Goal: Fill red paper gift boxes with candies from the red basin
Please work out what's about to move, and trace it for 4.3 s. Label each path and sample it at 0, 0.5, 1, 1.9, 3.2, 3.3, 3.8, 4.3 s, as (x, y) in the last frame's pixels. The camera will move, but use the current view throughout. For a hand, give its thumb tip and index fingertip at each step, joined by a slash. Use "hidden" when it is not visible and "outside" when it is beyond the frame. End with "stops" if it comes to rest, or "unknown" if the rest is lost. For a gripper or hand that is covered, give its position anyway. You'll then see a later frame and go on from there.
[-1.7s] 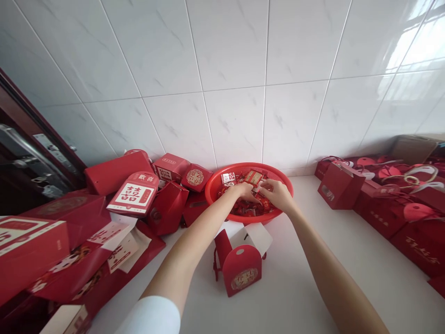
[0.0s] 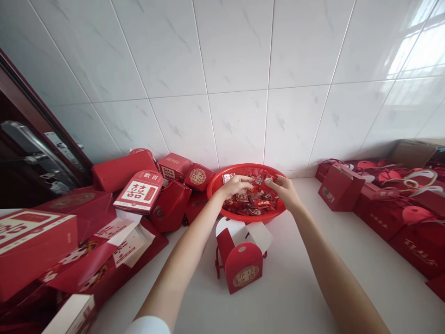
left hand: (255, 187)/(259, 182) (253, 182)/(257, 181) (244, 202)/(250, 202) (257, 214)/(263, 201) (258, 189)/(260, 180) (260, 187)/(261, 181) (262, 179)/(260, 182) (261, 178)/(260, 178)
right hand: (263, 178)/(263, 180) (266, 178)/(265, 179) (268, 182)/(270, 182) (269, 182)/(272, 183) (273, 176)/(273, 179) (272, 175)/(273, 179) (271, 172)/(271, 175) (265, 177)/(267, 177)

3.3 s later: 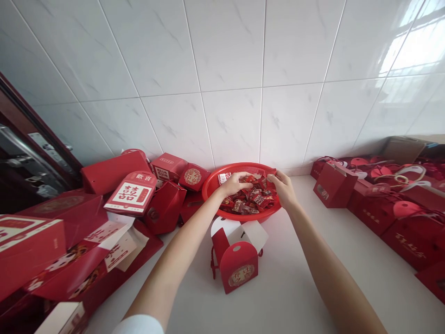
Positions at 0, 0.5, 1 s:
left hand: (255, 187)/(256, 180) (257, 178)/(255, 181) (255, 177)/(255, 178)

